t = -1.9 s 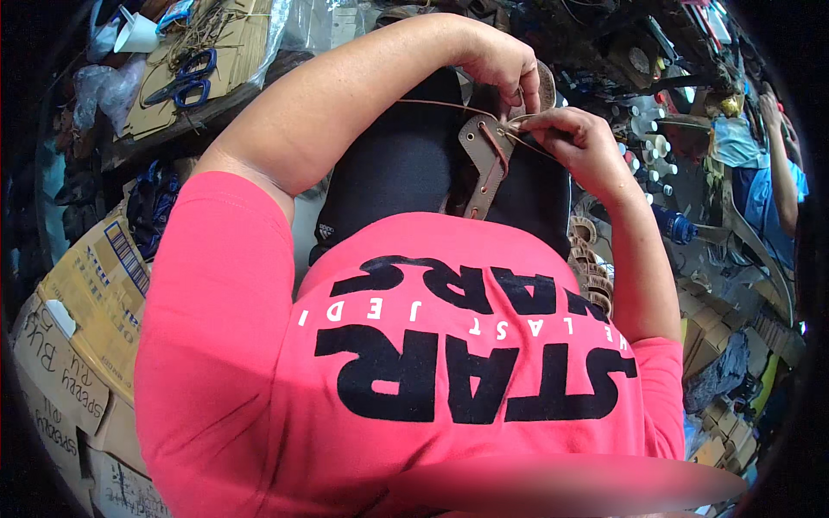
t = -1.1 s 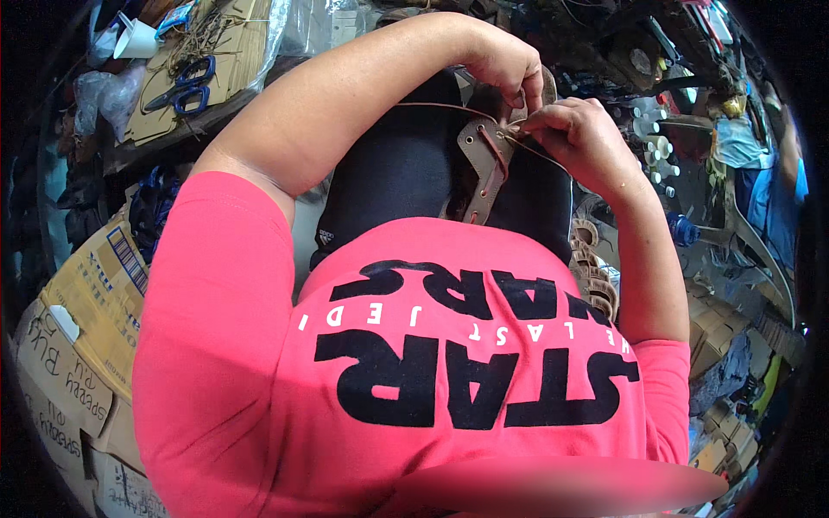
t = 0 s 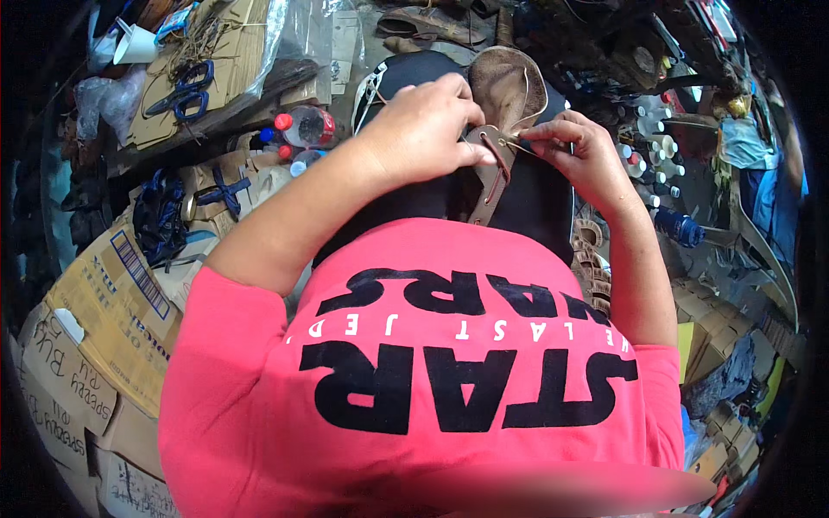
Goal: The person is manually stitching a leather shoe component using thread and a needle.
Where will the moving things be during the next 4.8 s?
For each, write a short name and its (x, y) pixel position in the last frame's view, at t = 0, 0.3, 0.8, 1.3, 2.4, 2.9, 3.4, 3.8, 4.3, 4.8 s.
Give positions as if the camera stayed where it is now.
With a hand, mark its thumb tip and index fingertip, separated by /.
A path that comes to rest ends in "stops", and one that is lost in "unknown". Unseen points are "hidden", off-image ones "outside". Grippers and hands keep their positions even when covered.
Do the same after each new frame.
tan stitching thread: (521, 148) (514, 150) (515, 151) (481, 134) (448, 95) (453, 99) (482, 112) (482, 107) (515, 146) (514, 163)
steel sewing needle: hidden (463, 184) (466, 187) (451, 180) hidden (422, 117) (484, 125) (489, 128) hidden hidden
left hand: (481, 149)/(476, 116) (466, 153)/(472, 146) (464, 153)/(474, 151) (456, 151)/(454, 144) (364, 66)/(377, 47) (397, 121)/(406, 114) (460, 120)/(480, 116) (463, 126)/(482, 122) (461, 119)/(479, 119) (483, 135)/(486, 128)
right hand: (539, 149)/(526, 133) (550, 154)/(522, 134) (550, 157)/(523, 136) (532, 158)/(523, 144) (527, 156)/(518, 140) (535, 162)/(518, 143) (546, 147)/(518, 135) (543, 152)/(517, 137) (529, 145)/(516, 128) (514, 143)/(519, 133)

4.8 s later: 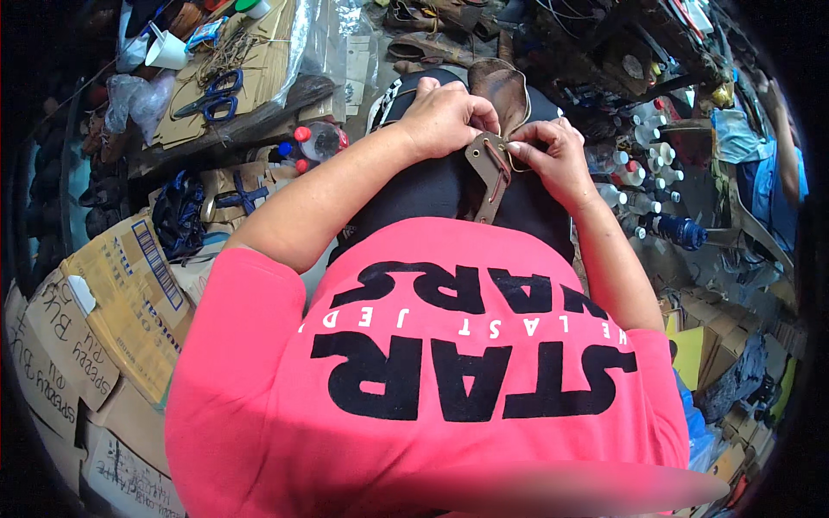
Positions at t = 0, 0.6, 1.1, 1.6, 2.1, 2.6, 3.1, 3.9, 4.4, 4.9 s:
brown leather shoe upper: (495, 141) (496, 139) (490, 139) (455, 142) (476, 145) (479, 143) (475, 143) (500, 142) (501, 148) (506, 148)
tan stitching thread: (516, 167) (528, 154) (521, 144) (509, 134) (515, 139) (519, 145) (514, 140) (528, 143) (546, 159) (545, 151)
steel sewing needle: hidden hidden hidden hidden (596, 108) hidden hidden hidden (630, 209) (553, 140)
left hand: (487, 142)/(489, 135) (476, 126)/(480, 127) (470, 128)/(475, 129) (392, 117)/(398, 118) (476, 51)/(476, 73) (123, 44)/(121, 36) (427, 123)/(438, 100) (272, 29)/(274, 7) (501, 133)/(508, 112) (517, 141)/(513, 138)
right hand: (515, 148)/(519, 139) (553, 173)/(559, 169) (545, 139)/(548, 135) (581, 150)/(574, 141) (699, 89)/(685, 86) (723, 278)/(727, 275) (560, 183)/(566, 160) (650, 192)/(649, 202) (639, 207)/(637, 215) (567, 155)/(566, 144)

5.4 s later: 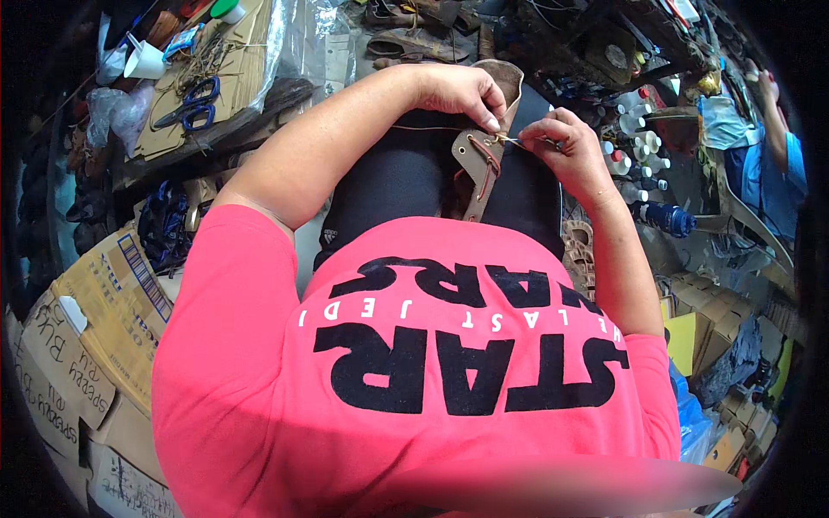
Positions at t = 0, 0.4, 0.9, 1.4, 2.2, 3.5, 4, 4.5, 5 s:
brown leather shoe upper: (486, 142) (488, 143) (487, 142) (482, 143) (476, 137) (505, 135) (515, 149) (506, 140) (491, 136)
tan stitching thread: (434, 128) (432, 129) (430, 129) (439, 124) (520, 129) (382, 147) stops
left hand: (497, 137)/(494, 133) (490, 137)/(498, 137) (482, 136)/(503, 138) (487, 122)/(501, 117) (369, 39)/(383, 65) (487, 203)/(487, 140) (481, 214)/(505, 157) (483, 215)/(491, 147) (485, 211)/(462, 168)
right hand: (533, 144)/(525, 135) (518, 156)/(516, 145) (528, 150)/(511, 143) (510, 143)/(507, 142) (619, 114)/(601, 110) (537, 128)/(549, 117) (537, 155)/(543, 164) (527, 143)/(531, 147) (514, 130)/(522, 120)

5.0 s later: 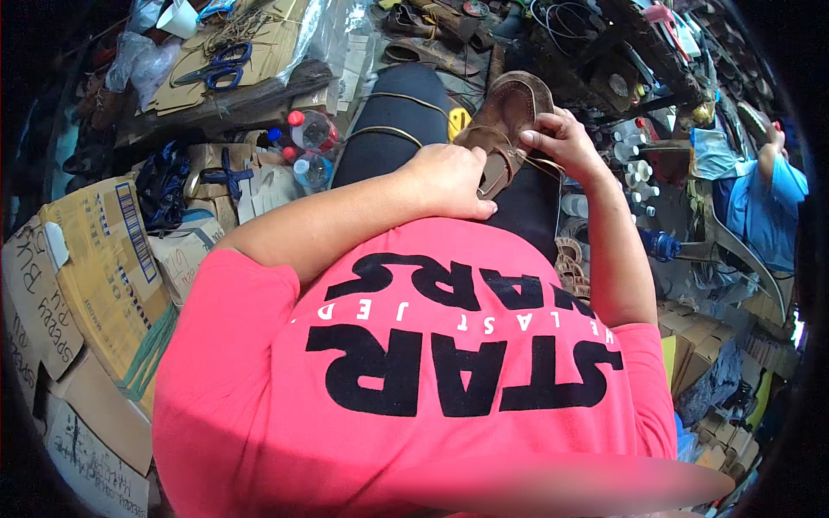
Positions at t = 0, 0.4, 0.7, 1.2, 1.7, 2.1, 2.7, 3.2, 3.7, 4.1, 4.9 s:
tan stitching thread: (395, 132) (395, 132) (517, 154) (532, 162) (523, 158) (521, 155) (531, 163) (516, 154) (471, 109) (489, 120) (488, 118)
steel sewing needle: hidden hidden hidden hidden hidden hidden hidden hidden hidden (486, 118) (497, 134)
steel sewing needle: hidden hidden hidden (538, 141) (521, 144) (518, 144) (518, 145) hidden hidden hidden hidden
left hand: (488, 207)/(469, 166) (510, 115)/(521, 100) (516, 137)/(525, 117) (512, 131)/(516, 119) (504, 130)/(516, 128) (505, 131)/(517, 131) (493, 139)/(521, 130) (486, 108)/(507, 85) (369, 43)/(384, 43) (460, 114)/(476, 110) (471, 123)/(487, 123)
right hand: (520, 138)/(528, 131) (518, 128)/(525, 112) (527, 156)/(528, 146) (563, 166)/(554, 153) (543, 158)/(531, 145) (537, 157)/(529, 143) (538, 156)/(525, 144) (526, 154)/(522, 142) (529, 169)/(515, 148) (528, 168)/(516, 149) (535, 155)/(520, 139)

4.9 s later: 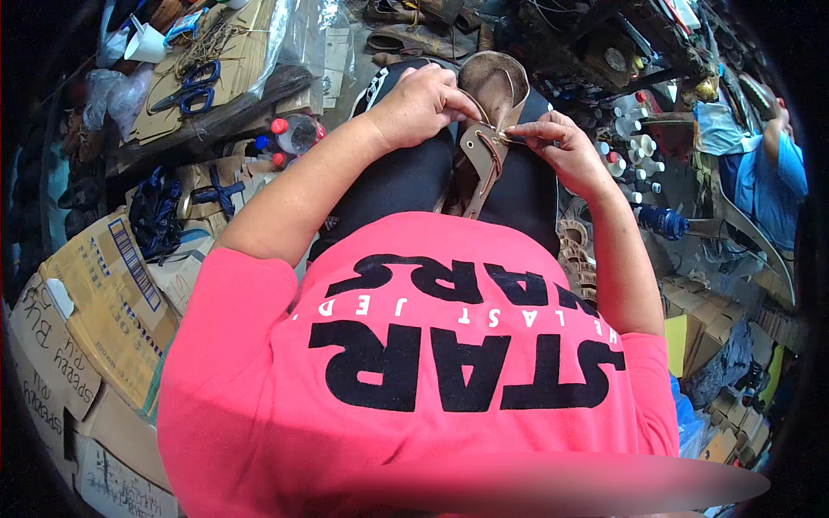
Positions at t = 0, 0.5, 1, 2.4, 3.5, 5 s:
tan stitching thread: (477, 106) (507, 141) (506, 139) (520, 138) (476, 122) (502, 131)
left hand: (458, 115)/(475, 114) (463, 115)/(481, 118) (462, 127)/(474, 126) (470, 120)/(474, 120) (404, 101)/(412, 102) (434, 111)/(456, 87)
right hand: (529, 143)/(512, 128) (533, 149)/(508, 131) (527, 149)/(509, 130) (530, 150)/(533, 147) (541, 140)/(532, 135) (531, 155)/(539, 147)

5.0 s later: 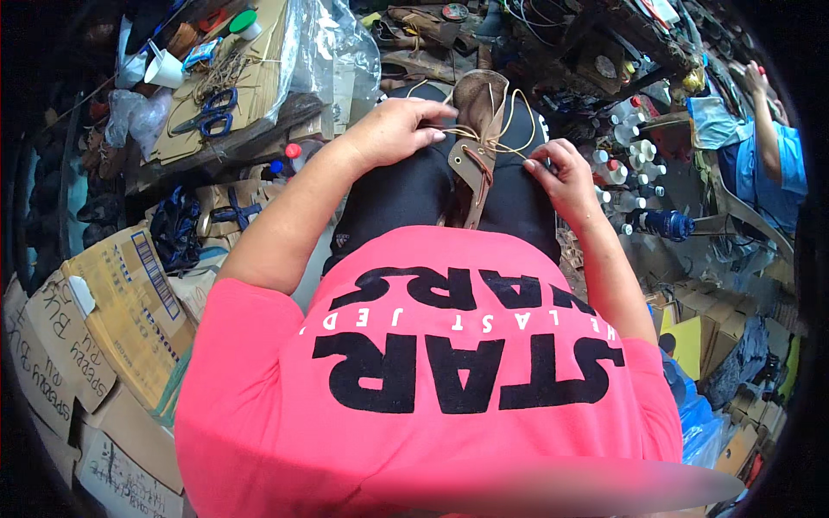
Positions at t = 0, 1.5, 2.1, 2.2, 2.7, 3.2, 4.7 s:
tan stitching thread: (499, 145) (508, 144) (424, 138) (423, 138) (426, 138) (504, 150) (531, 160)
left hand: (434, 131)/(453, 107) (487, 144)/(496, 115) (487, 139)/(494, 136) (484, 140)/(497, 139) (476, 142)/(493, 139) (428, 147)/(439, 120) (496, 207)/(485, 135)
right hand: (529, 166)/(535, 158) (529, 146)/(526, 136) (513, 151)/(510, 143) (513, 155)/(511, 145) (519, 153)/(507, 150) (516, 163)/(517, 142) (521, 116)/(510, 71)

